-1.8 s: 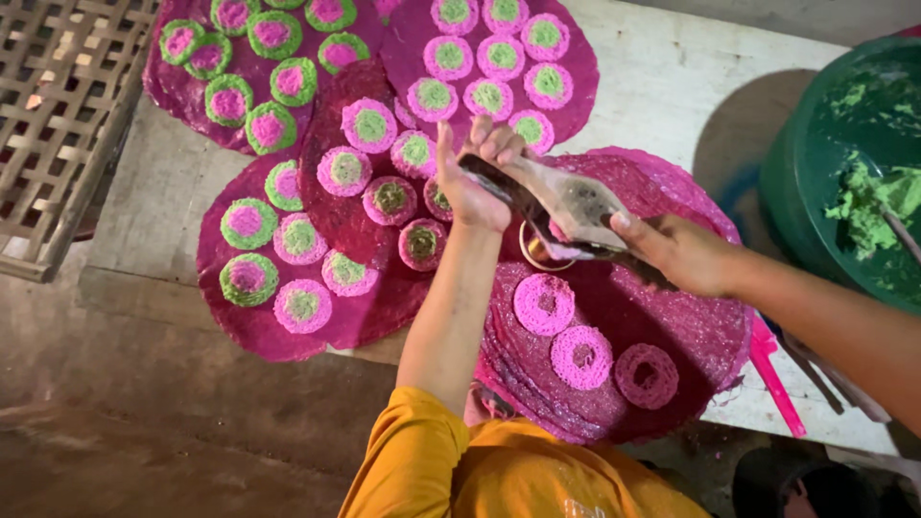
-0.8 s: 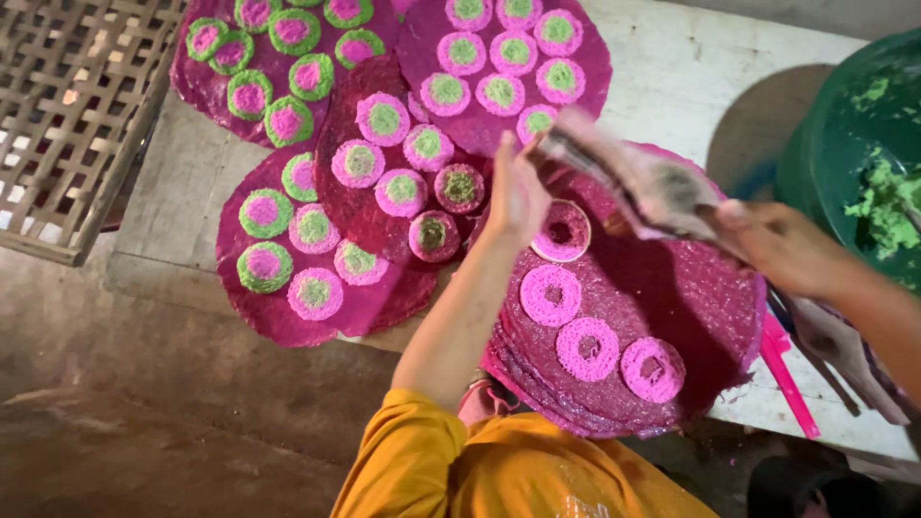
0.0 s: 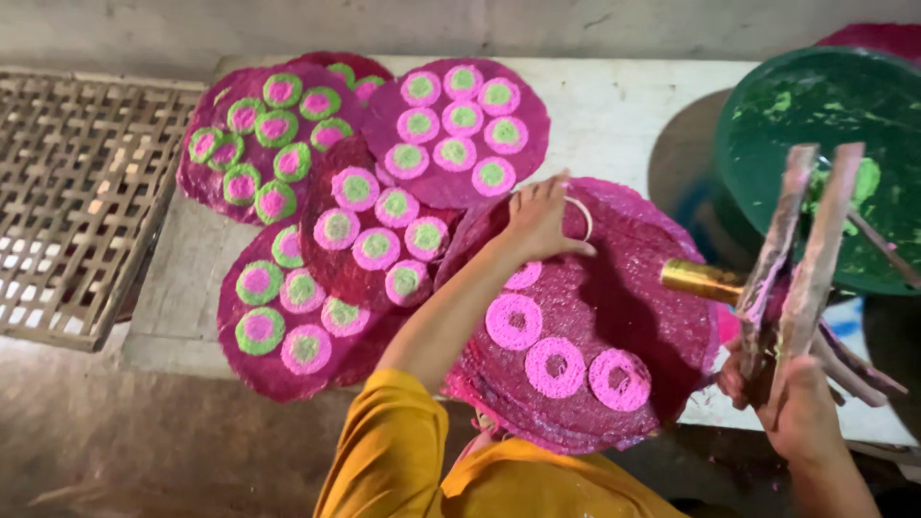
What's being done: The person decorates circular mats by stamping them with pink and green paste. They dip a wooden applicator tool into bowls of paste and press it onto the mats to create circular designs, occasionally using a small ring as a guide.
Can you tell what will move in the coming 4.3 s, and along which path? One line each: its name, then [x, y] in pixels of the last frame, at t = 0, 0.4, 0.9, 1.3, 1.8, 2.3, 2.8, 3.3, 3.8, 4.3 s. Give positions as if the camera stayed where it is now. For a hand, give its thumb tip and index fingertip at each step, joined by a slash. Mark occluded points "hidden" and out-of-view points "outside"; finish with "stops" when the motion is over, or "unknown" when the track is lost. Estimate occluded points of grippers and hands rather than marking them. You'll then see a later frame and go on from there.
wooden paste press with brass nozzle: [777, 295] [584, 428] [739, 404] [870, 384] [904, 306] outside outside outside [756, 291] [645, 276]
wooden spatula coated in pink paste: hidden hidden outside outside hidden hidden hidden outside outside [779, 299]
left hand: [594, 260]/[571, 165] [608, 410]/[633, 333] [613, 416]/[622, 386] [819, 407]/[841, 411] outside outside outside outside [759, 313]/[754, 269] [672, 311]/[660, 269]
right hand: [818, 357]/[732, 344] [698, 485]/[702, 408] outside outside outside outside outside outside outside/[883, 325] [770, 326]/[727, 303]

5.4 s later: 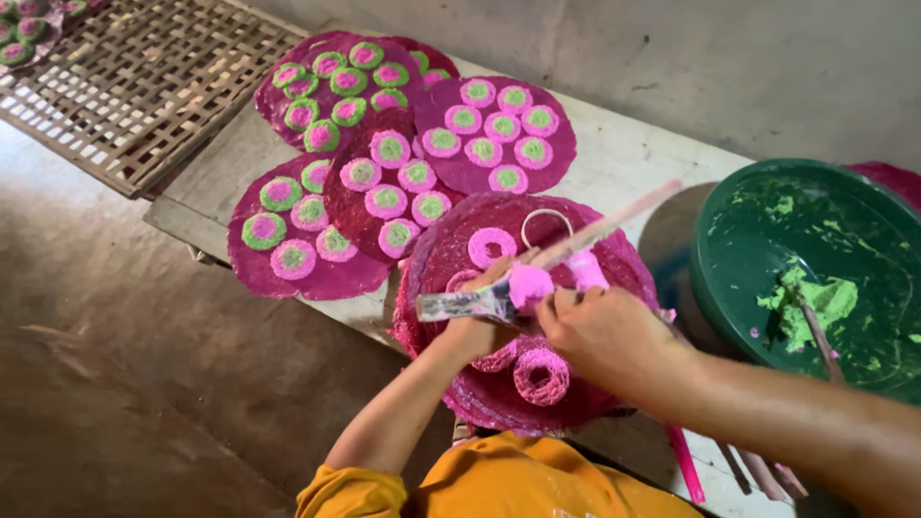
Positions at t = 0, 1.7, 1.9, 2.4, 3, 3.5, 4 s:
wooden paste press with brass nozzle: [530, 288] [630, 315] [750, 401] [592, 429] [607, 326] [650, 355] [594, 348]
stack of round magenta mats with plain pink rings: [530, 309] [530, 309] [530, 309] [530, 309] [530, 309] [531, 338] [516, 337]
wooden spatula coated in pink paste: [583, 302] hidden outside hidden hidden hidden hidden
left hand: [534, 296]/[536, 250] [618, 364]/[628, 338] [683, 432]/[709, 434] [570, 419]/[587, 409] [485, 217]/[479, 197] [439, 279]/[432, 267] [450, 417]/[407, 374]
right hand: [581, 330]/[567, 302] outside outside [614, 453]/[621, 421] [585, 412]/[592, 346] [592, 355]/[610, 298] [570, 445]/[577, 369]

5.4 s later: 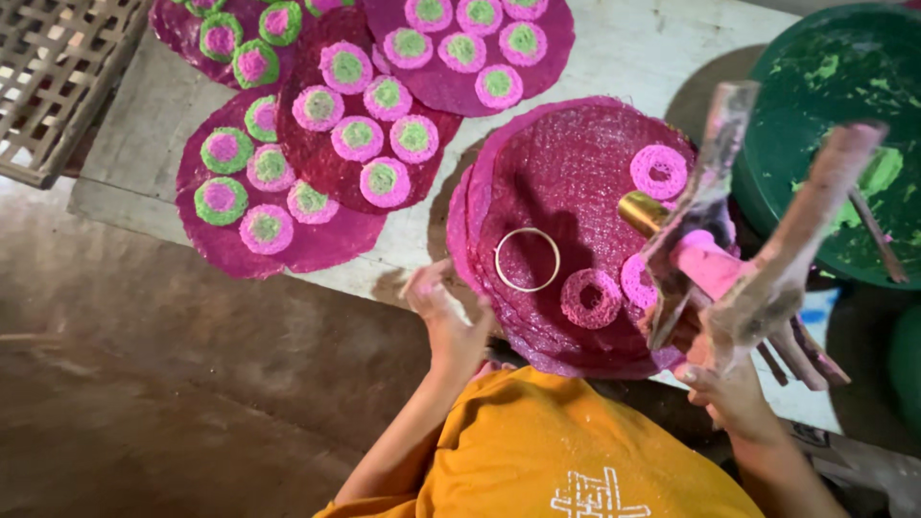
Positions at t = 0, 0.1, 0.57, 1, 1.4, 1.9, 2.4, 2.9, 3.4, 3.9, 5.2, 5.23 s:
wooden paste press with brass nozzle: [712, 268] [697, 261] [642, 262] [598, 264] [542, 245] [543, 222] [578, 246] [717, 223] [705, 214] [557, 165] [669, 173] [678, 169]
small pale guide ring: [527, 259] [527, 259] [527, 259] [527, 259] [527, 259] [527, 259] [527, 259] [520, 266] [522, 201] stops
left hand: [489, 300]/[459, 264] [513, 310]/[510, 277] [526, 264]/[503, 207] [451, 201]/[479, 168] [388, 179]/[419, 168] [401, 154]/[436, 150] [451, 164]/[498, 156] [523, 308]/[516, 214] [532, 231]/[516, 142] [420, 91]/[459, 98] [550, 195]/[519, 139] [551, 207]/[519, 143]
right hand: [684, 373]/[679, 289] [679, 372]/[672, 290] [693, 340]/[641, 300] [682, 274]/[654, 301] [606, 250]/[642, 303] [598, 241]/[615, 268] [647, 259]/[658, 303] [821, 277]/[697, 277] [795, 260]/[686, 259] [613, 170]/[635, 228] [725, 202]/[696, 237] [737, 208]/[695, 234]

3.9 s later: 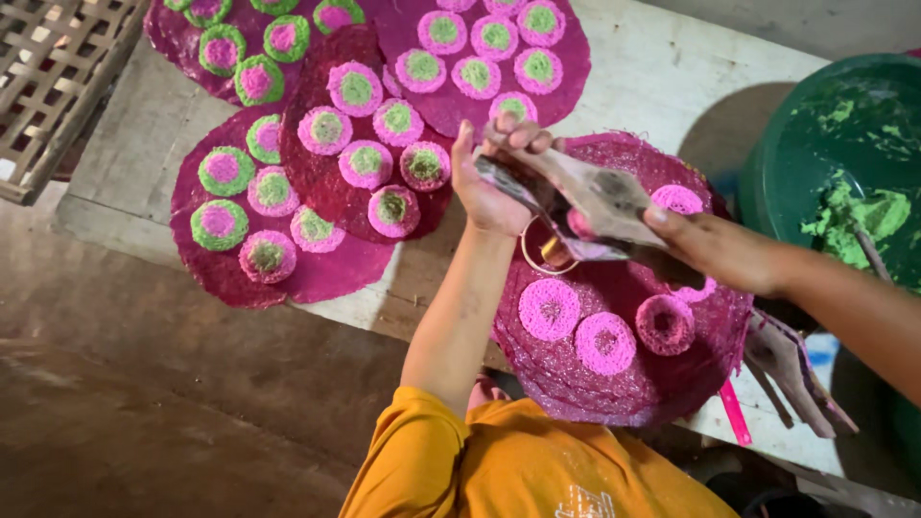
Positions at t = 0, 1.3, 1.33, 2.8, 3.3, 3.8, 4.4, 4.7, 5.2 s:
wooden paste press with brass nozzle: [597, 209] [702, 213] [713, 211] [653, 247] [663, 242] [660, 256] [809, 282] [849, 323] [865, 338]
small pale guide ring: [551, 243] [556, 243] [558, 242] [623, 279] [623, 279] [623, 279] [627, 272] [635, 273] [645, 243]
left hand: [459, 127]/[501, 138] [585, 236]/[552, 173] [583, 247]/[552, 177] [548, 159]/[561, 183] [564, 162]/[570, 186] [568, 174]/[576, 196] [600, 300]/[631, 225] [609, 308]/[660, 232] [624, 286]/[666, 201]
right hand: [652, 214]/[666, 270] [762, 250]/[724, 278] [776, 258]/[725, 276] [701, 258]/[714, 304] [707, 254]/[727, 279] [706, 262]/[709, 305] [873, 339]/[787, 343] [902, 389]/[806, 376] [918, 411]/[813, 391]

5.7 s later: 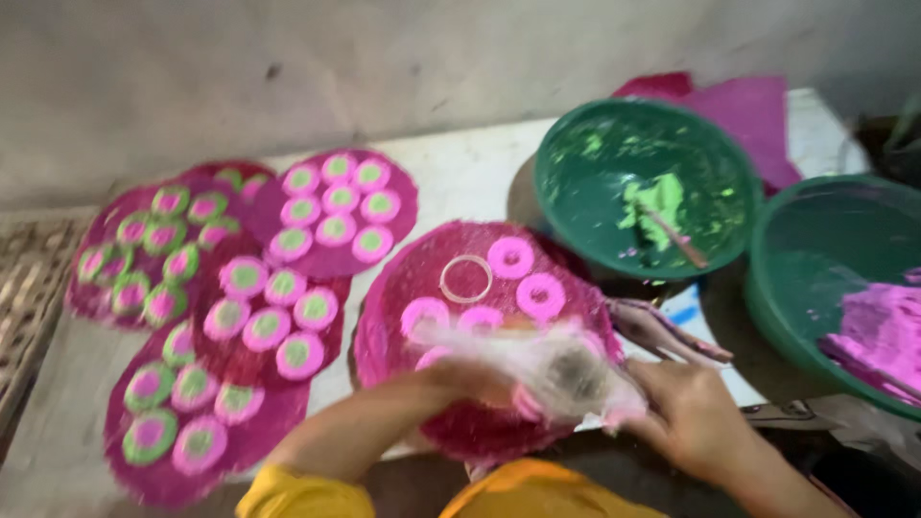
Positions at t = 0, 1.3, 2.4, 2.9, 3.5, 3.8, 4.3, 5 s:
wooden paste press with brass nozzle: [561, 377] [663, 308] [750, 325] [759, 315] [738, 328] [763, 307] [796, 326] [562, 312]
wooden spatula coated in pink paste: [872, 370] [872, 370] outside [919, 401] outside outside outside [641, 324]
left hand: [574, 392]/[584, 344] [684, 355]/[688, 338] [778, 368]/[779, 341] [787, 331]/[787, 310] [768, 355]/[771, 334] [787, 337]/[789, 316] [808, 332]/[796, 281] [576, 334]/[561, 297]
right hand: [621, 424]/[635, 392] outside outside outside/[913, 407] outside/[918, 414] outside outside [655, 355]/[639, 336]

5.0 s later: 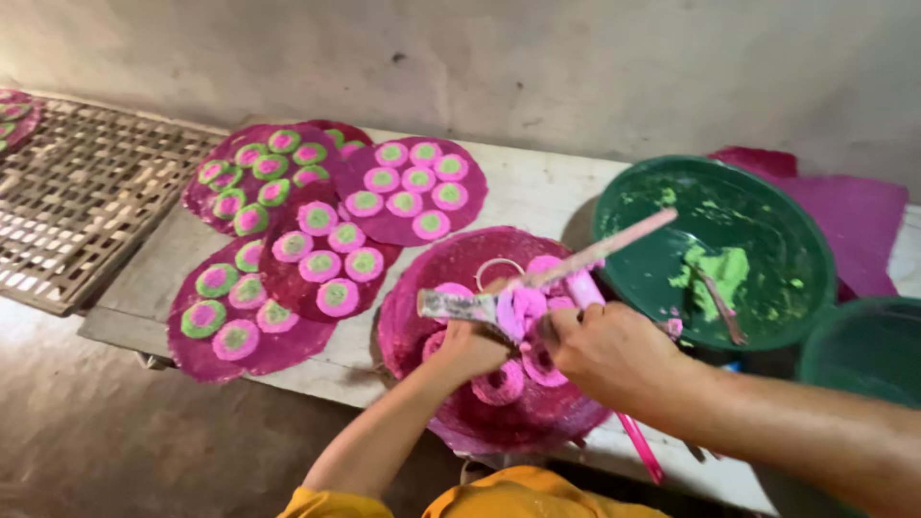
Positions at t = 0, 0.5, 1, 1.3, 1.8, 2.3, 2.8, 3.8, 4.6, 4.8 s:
wooden paste press with brass nozzle: [518, 302] [431, 262] [381, 247] [372, 232] [389, 238] [419, 248] [610, 346] [567, 350] [581, 307] [573, 299]
stack of round magenta mats with plain pink rings: [497, 341] [497, 341] [497, 341] [497, 341] [497, 341] [497, 341] [497, 341] [497, 341] [482, 320] [488, 322]
wooden spatula coated in pink paste: [576, 324] [490, 247] [463, 238] [421, 307] [445, 300] [791, 303] hidden hidden hidden hidden
left hand: [524, 325]/[522, 289] [446, 267]/[438, 218] [396, 249]/[390, 238] [393, 235]/[387, 219] [397, 241]/[381, 208] [438, 283]/[437, 267] [568, 398]/[598, 385] [444, 264]/[433, 239] [419, 383]/[407, 364] [454, 417]/[445, 386]
right hand: [580, 355]/[572, 335] [546, 275]/[508, 247] [512, 269]/[492, 240] [455, 329]/[446, 308] [469, 319]/[463, 298] [695, 336]/[707, 323] [708, 317]/[679, 251] [595, 433]/[591, 376] [588, 373]/[570, 337] [580, 366]/[562, 327]

